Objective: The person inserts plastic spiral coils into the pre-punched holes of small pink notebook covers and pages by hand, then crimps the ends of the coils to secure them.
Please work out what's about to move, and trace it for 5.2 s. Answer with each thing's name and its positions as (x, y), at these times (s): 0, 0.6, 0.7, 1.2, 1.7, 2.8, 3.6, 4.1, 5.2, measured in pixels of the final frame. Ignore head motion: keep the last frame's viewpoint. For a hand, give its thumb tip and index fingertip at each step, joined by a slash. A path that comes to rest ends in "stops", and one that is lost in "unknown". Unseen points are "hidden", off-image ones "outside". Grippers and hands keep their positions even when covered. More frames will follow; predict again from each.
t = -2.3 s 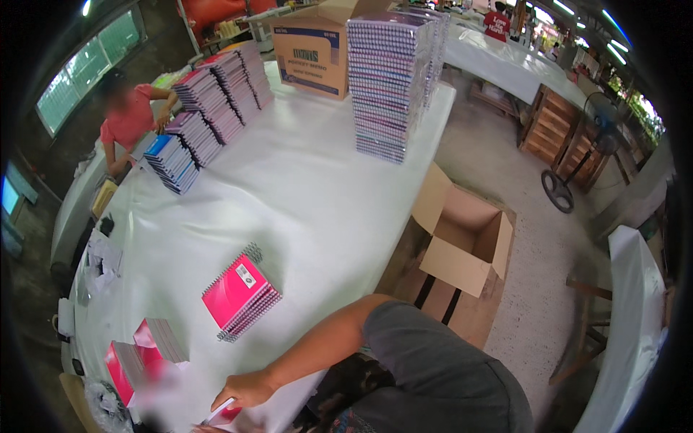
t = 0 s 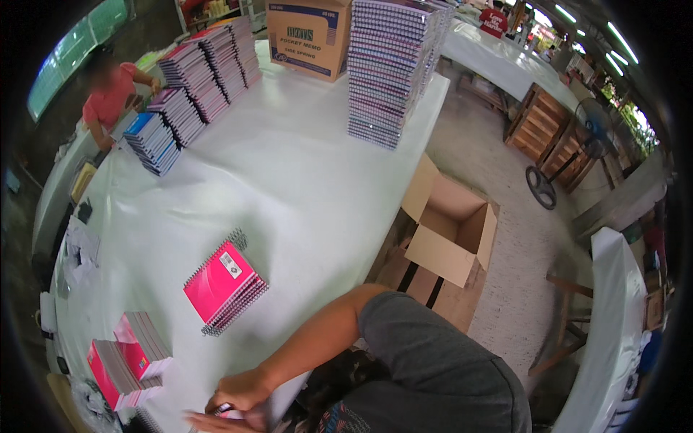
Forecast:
pink notebook: (228, 412) (234, 417) (196, 382) (262, 393) (261, 391) (197, 230) (224, 269) stops
pink notebook: (131, 346) (131, 346) (131, 346) (131, 346) (131, 346) (131, 346) (131, 346) (131, 346) (212, 394)
black spiral coil: hidden (230, 415) (185, 389) (229, 378) (233, 377) (189, 268) (232, 293) stops
left hand: (226, 409)/(186, 422) (247, 412)/(199, 410) (237, 415)/(197, 403) (218, 399)/(215, 390) (223, 399)/(222, 392) (176, 297)/(180, 291) (207, 303)/(203, 307) (193, 296)/(199, 303) (209, 418)/(184, 411)
right hand: (227, 414)/(212, 416) (246, 431)/(187, 397) (258, 432)/(186, 397) (225, 394)/(218, 386) (232, 394)/(227, 385) (228, 247)/(235, 218) (245, 255)/(243, 236) (241, 258)/(244, 240) (215, 396)/(201, 393)

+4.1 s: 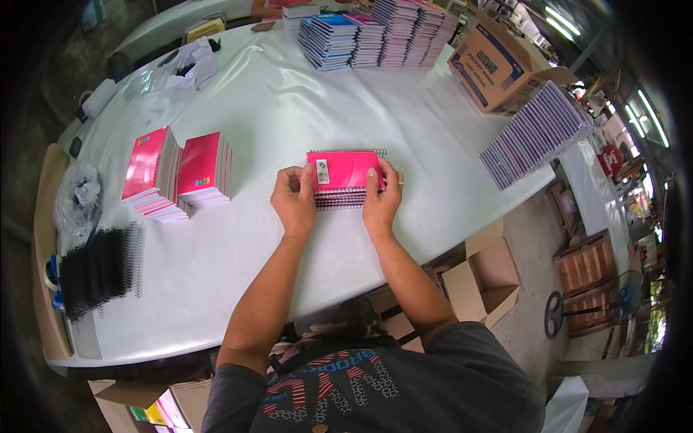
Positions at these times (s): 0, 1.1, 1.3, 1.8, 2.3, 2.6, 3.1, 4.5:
pink notebook: (199, 163) (234, 259) (234, 258) (239, 261) (243, 258) (245, 254) (245, 248) (241, 257)
black spiral coil: hidden hidden hidden hidden hidden (144, 252) (202, 265) (202, 260)
left hand: (310, 165)/(305, 175) (218, 277)/(196, 254) (221, 270)/(201, 254) (197, 273)/(190, 254) (150, 253)/(139, 255) (145, 258)/(136, 259) (197, 265)/(206, 275) (206, 270)/(198, 254)
right hand: (371, 170)/(380, 160) (249, 259)/(236, 248) (253, 258)/(249, 238) (255, 261)/(234, 251) (255, 256)/(237, 248) (256, 252)/(237, 245) (255, 247)/(238, 238) (249, 266)/(232, 259)

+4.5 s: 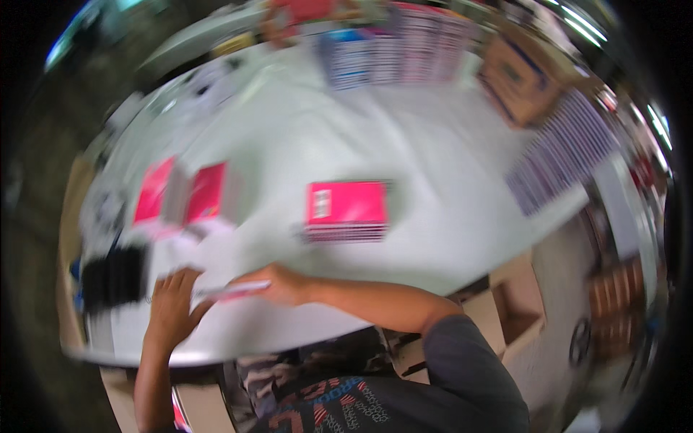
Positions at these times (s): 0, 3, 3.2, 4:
pink notebook: (238, 290) (230, 326) (239, 317) (235, 268)
black spiral coil: (197, 293) (218, 318) (205, 306) (212, 281)
left hand: (202, 303)/(193, 288) (229, 316)/(179, 292) (250, 333)/(212, 302) (225, 328)/(209, 297)
right hand: (240, 302)/(224, 294) (238, 327)/(216, 315) (235, 319)/(217, 306) (250, 346)/(213, 303)

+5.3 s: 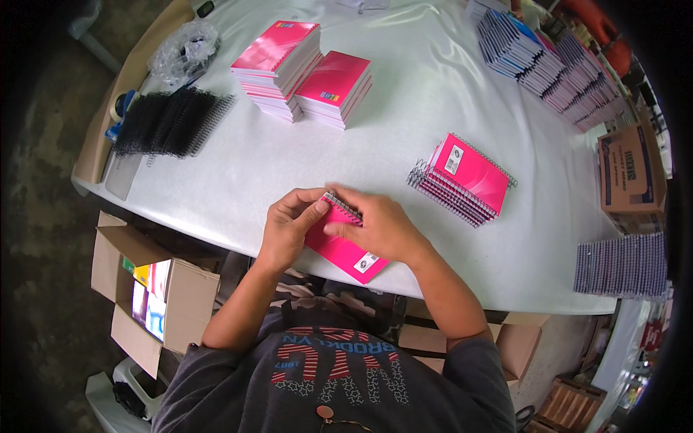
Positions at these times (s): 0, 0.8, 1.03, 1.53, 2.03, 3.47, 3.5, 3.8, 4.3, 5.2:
pink notebook: (346, 242) (341, 234) (339, 243) (379, 186) (471, 172) (466, 152) stops
pink notebook: (332, 78) (332, 78) (332, 78) (332, 78) (332, 78) (337, 176) (333, 177) (319, 183) (328, 175) (337, 168)
black spiral coil: (346, 209) (348, 205) (346, 216) (415, 170) (492, 159) (477, 136) stops
left hand: (321, 202)/(326, 194) (318, 205)/(323, 198) (317, 215)/(314, 210) (345, 161)/(345, 155) (445, 155)/(438, 147) (278, 196)/(305, 174) (272, 200)/(298, 172) (290, 193)/(289, 161) (243, 136)/(246, 122) (233, 127)/(233, 130)
right hand: (339, 218)/(341, 193) (341, 214)/(340, 197) (333, 226)/(335, 208) (433, 220)/(434, 195) (494, 190)/(503, 184) (375, 142)/(342, 148) (369, 147)/(343, 146) (340, 185)/(333, 174) (338, 186)/(326, 168) (344, 179)/(337, 159)

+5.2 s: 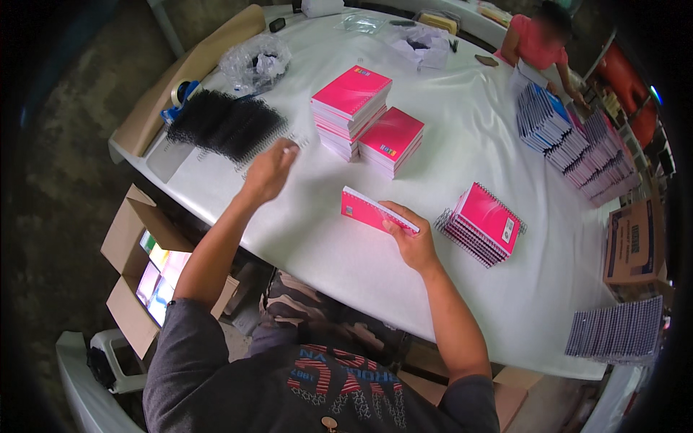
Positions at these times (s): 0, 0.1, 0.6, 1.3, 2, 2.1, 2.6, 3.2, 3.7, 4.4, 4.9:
pink notebook: (376, 211) (376, 211) (373, 213) (365, 221) (336, 272) (331, 281) (336, 282) (332, 285) (409, 262) (389, 288) (387, 291)
black spiral coil: (290, 150) (303, 176) (306, 207) (331, 200) (305, 243) (301, 248) (296, 245) (298, 240) (408, 239) (402, 265) (401, 265)
left hand: (292, 151)/(290, 153) (307, 170)/(303, 179) (333, 182)/(327, 209) (336, 202)/(339, 184) (319, 307)/(318, 250) (323, 294)/(305, 230) (322, 305)/(298, 231) (327, 325)/(329, 268) (369, 311)/(371, 249) (382, 260)/(386, 256) (383, 256)/(389, 254)
right hand: (383, 222)/(381, 203) (384, 222)/(381, 204) (382, 222)/(377, 205) (376, 229)/(370, 213) (342, 276)/(337, 258) (339, 282)/(332, 264) (344, 287)/(333, 265) (327, 290)/(328, 264) (341, 291)/(377, 244) (392, 267)/(399, 259) (398, 268)/(399, 260)

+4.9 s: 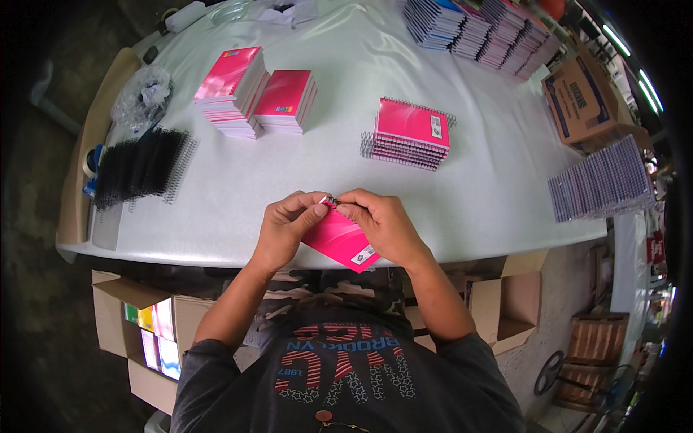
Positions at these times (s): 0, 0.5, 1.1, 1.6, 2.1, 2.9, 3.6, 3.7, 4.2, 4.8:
pink notebook: (342, 237) (342, 244) (359, 257) (430, 94) (413, 124) stops
pink notebook: (283, 93) (283, 93) (283, 93) (283, 93) (283, 93) (284, 91) (287, 166) (281, 175) (290, 191) (298, 184)
black spiral coil: (344, 207) (354, 222) (377, 236) (421, 119) (406, 142) stops
left hand: (322, 206)/(328, 202) (322, 222)/(323, 216) (332, 232)/(330, 223) (391, 91)/(381, 85) (381, 115)/(375, 117) (316, 105)/(312, 84) (246, 201)/(238, 170) (252, 198)/(242, 169) (272, 198)/(265, 186) (210, 165)/(210, 152)
right hand: (342, 210)/(340, 202) (340, 229)/(343, 216) (349, 237)/(352, 226) (453, 123)/(466, 115) (443, 137)/(445, 130) (447, 142)/(465, 138) (311, 156)/(297, 152) (302, 170)/(289, 161) (301, 191)/(288, 180) (309, 186)/(294, 174)

